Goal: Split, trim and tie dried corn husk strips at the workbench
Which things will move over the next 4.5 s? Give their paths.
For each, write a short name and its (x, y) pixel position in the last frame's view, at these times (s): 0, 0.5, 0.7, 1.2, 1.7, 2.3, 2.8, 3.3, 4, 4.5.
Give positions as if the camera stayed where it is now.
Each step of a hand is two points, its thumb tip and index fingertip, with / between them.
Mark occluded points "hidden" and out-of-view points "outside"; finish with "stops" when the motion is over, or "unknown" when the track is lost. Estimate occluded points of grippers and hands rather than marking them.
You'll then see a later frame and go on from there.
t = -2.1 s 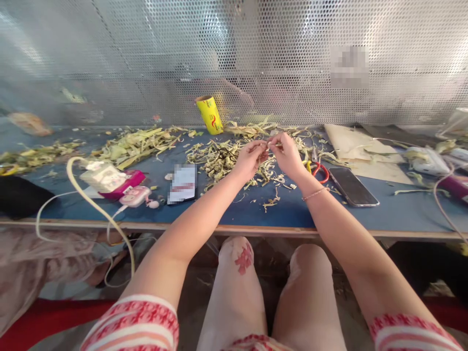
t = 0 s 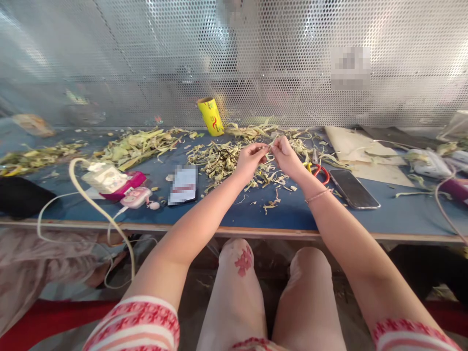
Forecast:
right hand: (269, 145)/(273, 147) (270, 146)/(271, 147) (269, 145)/(270, 146) (268, 147)/(268, 147) (273, 147)/(266, 146) (273, 146)/(265, 145) (273, 144)/(263, 143) (272, 145)/(266, 141) stops

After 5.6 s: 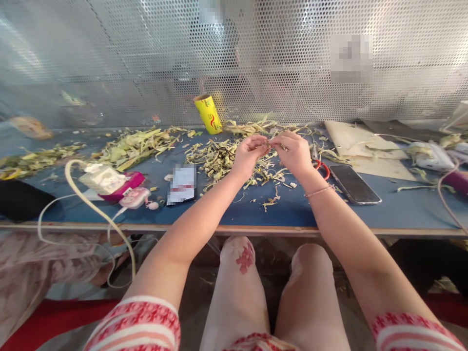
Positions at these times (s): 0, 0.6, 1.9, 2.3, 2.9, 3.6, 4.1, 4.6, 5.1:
right hand: (272, 143)/(265, 145) (273, 142)/(269, 141) (270, 142)/(275, 146) (270, 146)/(273, 146) (272, 145)/(277, 146) (275, 142)/(275, 145) (274, 143)/(272, 142) (272, 145)/(268, 142) (274, 145)/(268, 144)

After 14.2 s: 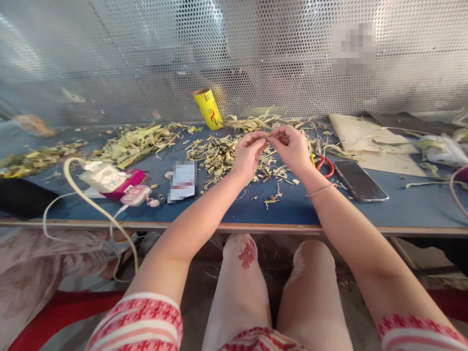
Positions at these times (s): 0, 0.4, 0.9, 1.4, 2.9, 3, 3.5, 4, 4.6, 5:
right hand: (266, 137)/(268, 135) (269, 140)/(268, 136) (269, 141)/(268, 139) (269, 144)/(267, 141) (262, 141)/(267, 141) (261, 140)/(268, 141) (266, 143)/(267, 146) (269, 141)/(268, 143) (271, 138)/(271, 142) (268, 143)/(271, 147)

